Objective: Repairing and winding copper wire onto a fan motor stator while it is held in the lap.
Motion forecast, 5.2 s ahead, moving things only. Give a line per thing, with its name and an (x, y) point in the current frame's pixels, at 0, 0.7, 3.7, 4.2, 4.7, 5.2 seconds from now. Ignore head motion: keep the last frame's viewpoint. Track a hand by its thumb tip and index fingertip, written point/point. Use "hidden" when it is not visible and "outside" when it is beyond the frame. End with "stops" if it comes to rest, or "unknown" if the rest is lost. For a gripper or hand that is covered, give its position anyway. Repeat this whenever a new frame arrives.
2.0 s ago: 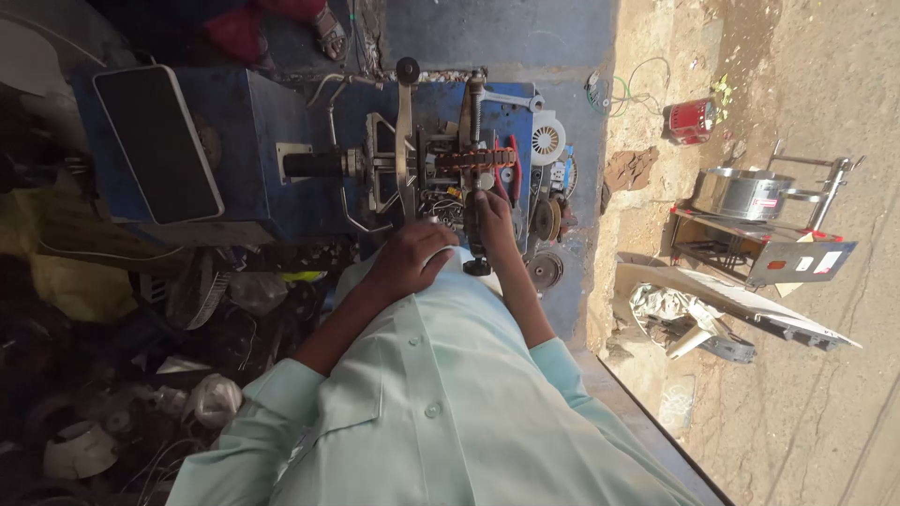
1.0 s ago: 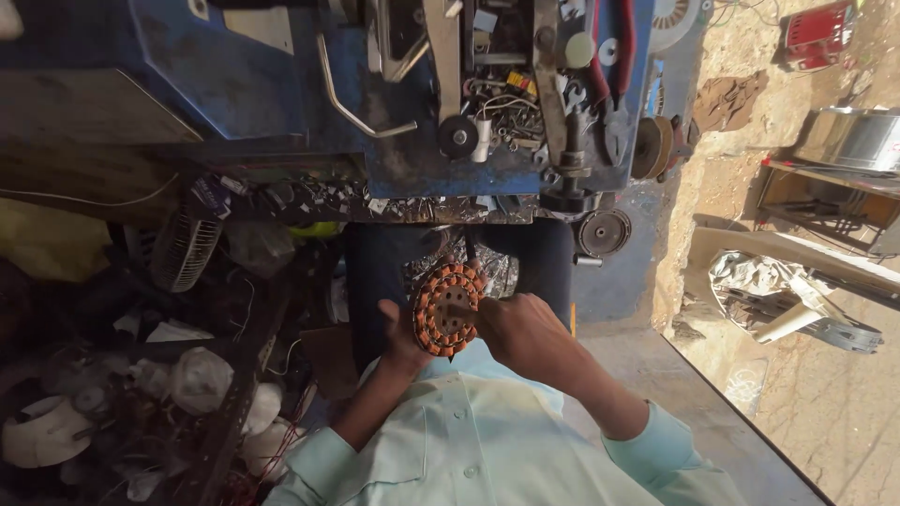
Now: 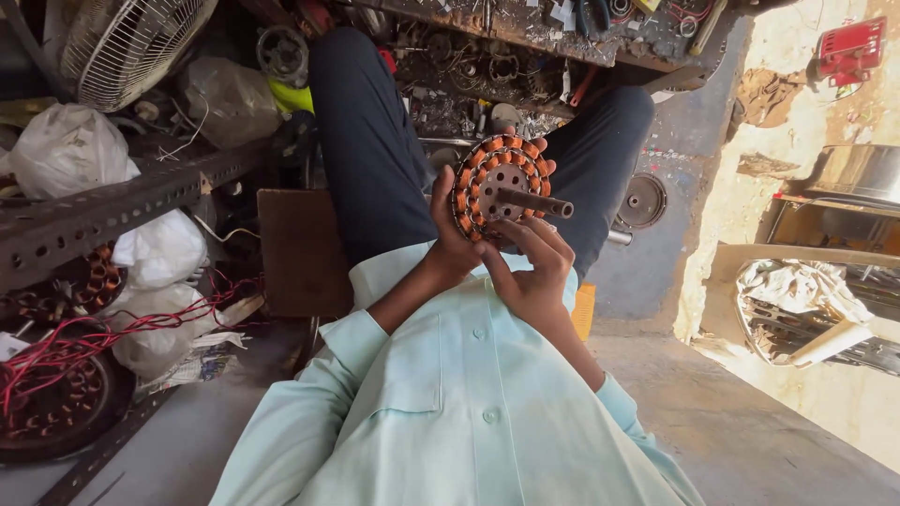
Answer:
copper-wound fan stator with shaft: (501, 190) (476, 188) hidden (468, 129) (479, 108) (501, 127)
black ribbed plastic spool: hidden hidden (554, 115) (522, 129) (478, 141) (491, 152)
left hand: (443, 164)/(512, 135) (423, 161)/(486, 139) (494, 138)/(482, 136) (448, 146)/(428, 143) (497, 155)/(501, 111) (522, 128)/(516, 119)
right hand: (479, 241)/(493, 224) (513, 211)/(540, 171) unknown

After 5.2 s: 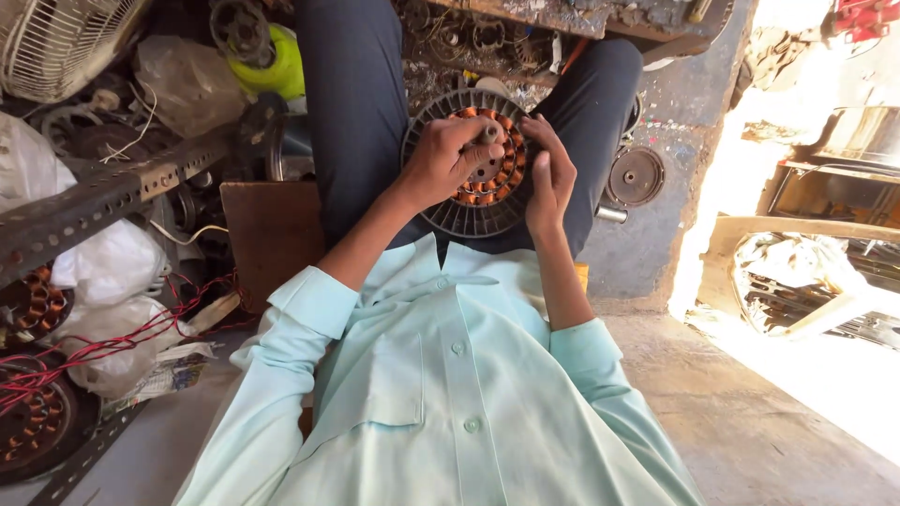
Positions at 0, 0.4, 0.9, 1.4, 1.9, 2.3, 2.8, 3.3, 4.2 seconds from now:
copper-wound fan stator with shaft: (484, 157) (483, 191) (513, 186) (470, 187) (482, 237) stops
black ribbed plastic spool: (472, 166) (458, 193) stops
left hand: (505, 153)/(498, 142) (492, 123)/(496, 147) (497, 169)/(496, 155) (395, 217)/(382, 191) (135, 481)/(121, 475) (141, 459)/(126, 461) (146, 444)/(149, 443) (103, 484)/(105, 493) (406, 105)/(402, 83)
right hand: (548, 153)/(528, 129) (536, 195)/(508, 172) (548, 178)/(526, 173) (503, 176)/(469, 171) (534, 152)/(495, 155) (541, 160)/(506, 168) (540, 163)/(501, 170) (541, 153)/(502, 163) (540, 97)/(529, 83)

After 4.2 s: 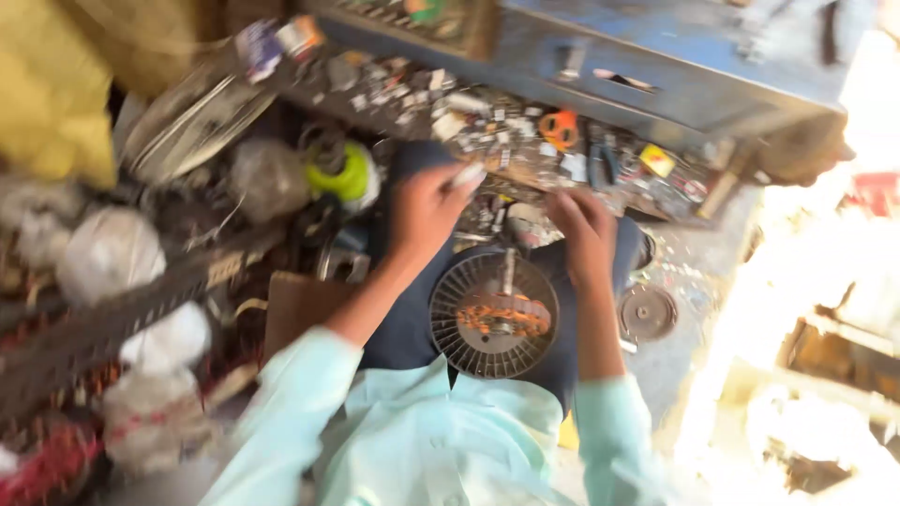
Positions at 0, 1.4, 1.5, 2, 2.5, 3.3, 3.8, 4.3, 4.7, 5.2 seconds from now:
copper-wound fan stator with shaft: (503, 315) (503, 315) (503, 315) (503, 315) (503, 315) (527, 314) (525, 334) stops
small white insulation paper piece: (468, 176) (537, 149) (540, 156) (557, 182) (573, 183) (569, 332) (541, 324) (541, 318) stops
left hand: (468, 190)/(468, 176) (550, 154)/(542, 159) (547, 153)/(538, 160) (560, 177)/(551, 180) (539, 157)/(539, 148) (532, 287)/(529, 274) (520, 327)/(530, 320) (524, 330)/(537, 323) (524, 331)/(538, 324) (520, 324)/(538, 321)
right hand: (569, 204)/(561, 194) (578, 139)/(586, 140) (579, 139)/(585, 141) (558, 183)/(558, 178) (574, 188)/(577, 184) (569, 338)/(574, 338) (545, 327)/(548, 325) (543, 323)/(548, 318) stops

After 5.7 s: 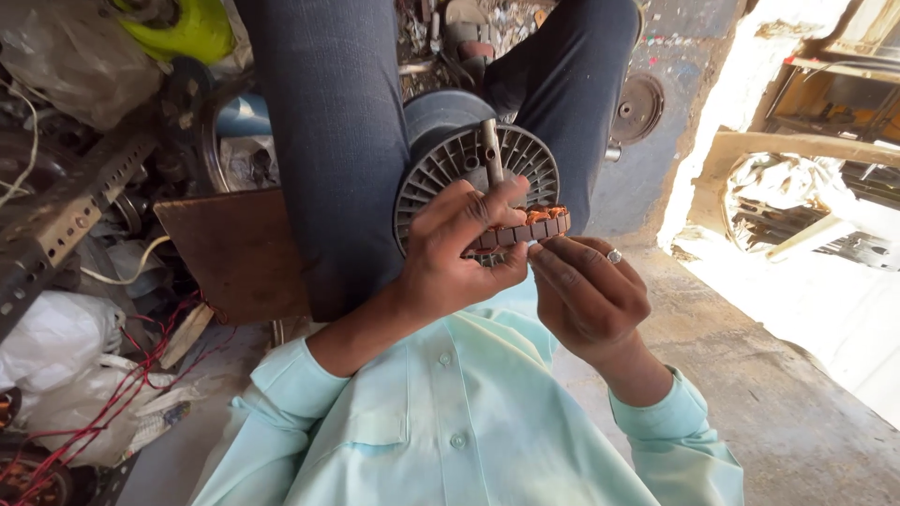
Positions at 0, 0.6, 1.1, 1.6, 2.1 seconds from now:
copper-wound fan stator with shaft: (517, 229) (501, 252) (514, 249) (522, 248) (530, 246)
left hand: (520, 239)/(518, 176) (517, 260)/(502, 186) (523, 251)/(491, 209) (518, 240)/(490, 245) (518, 239)/(480, 252)
right hand: (531, 249)/(534, 246) (535, 265)/(549, 230) (527, 256)/(550, 239) stops

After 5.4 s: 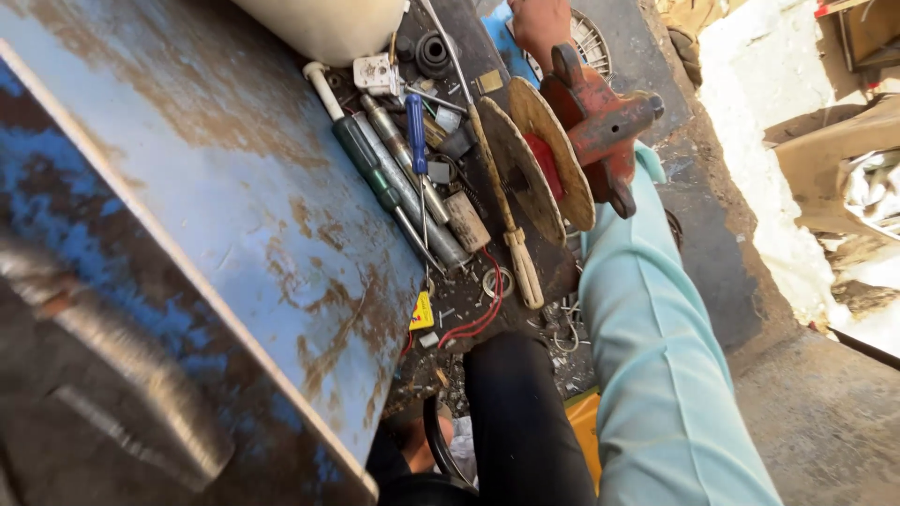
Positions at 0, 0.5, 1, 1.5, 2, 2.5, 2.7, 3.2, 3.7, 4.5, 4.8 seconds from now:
blue-handled cutting pliers: hidden (343, 361) (343, 361) (343, 361) (343, 361) (343, 361) (343, 361) (343, 361) (294, 376) (400, 404) outside
right hand: (491, 29)/outside (607, 125)/(613, 92) (559, 380)/(572, 359) outside outside outside (280, 502)/(275, 496) (273, 476)/(268, 468) (247, 467)/(242, 446) outside outside

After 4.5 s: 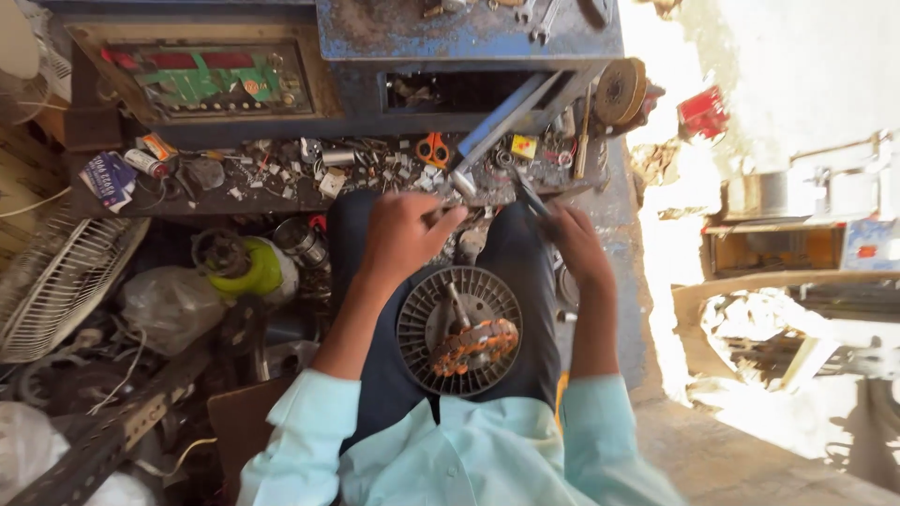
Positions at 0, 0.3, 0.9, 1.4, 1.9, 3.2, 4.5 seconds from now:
blue-handled cutting pliers: (534, 201) (483, 178) (462, 75) hidden hidden hidden hidden
blue metal compartment door: (503, 119) (540, 122) (568, 129) (561, 153) stops
small white insulation paper piece: hidden hidden hidden hidden (408, 158) (455, 217) (491, 354)
left hand: (457, 209)/(437, 228) (477, 178)/(476, 161) (475, 76)/(461, 56) (436, 163)/(436, 146) (409, 156)/(406, 144) (459, 225)/(452, 223) (478, 372)/(468, 363)
right hand: (553, 218)/(546, 218) (555, 218)/(552, 205) (549, 189)/(576, 152) (523, 188)/(526, 171) (442, 187)/(437, 178) (465, 218)/(463, 219) (499, 353)/(500, 356)

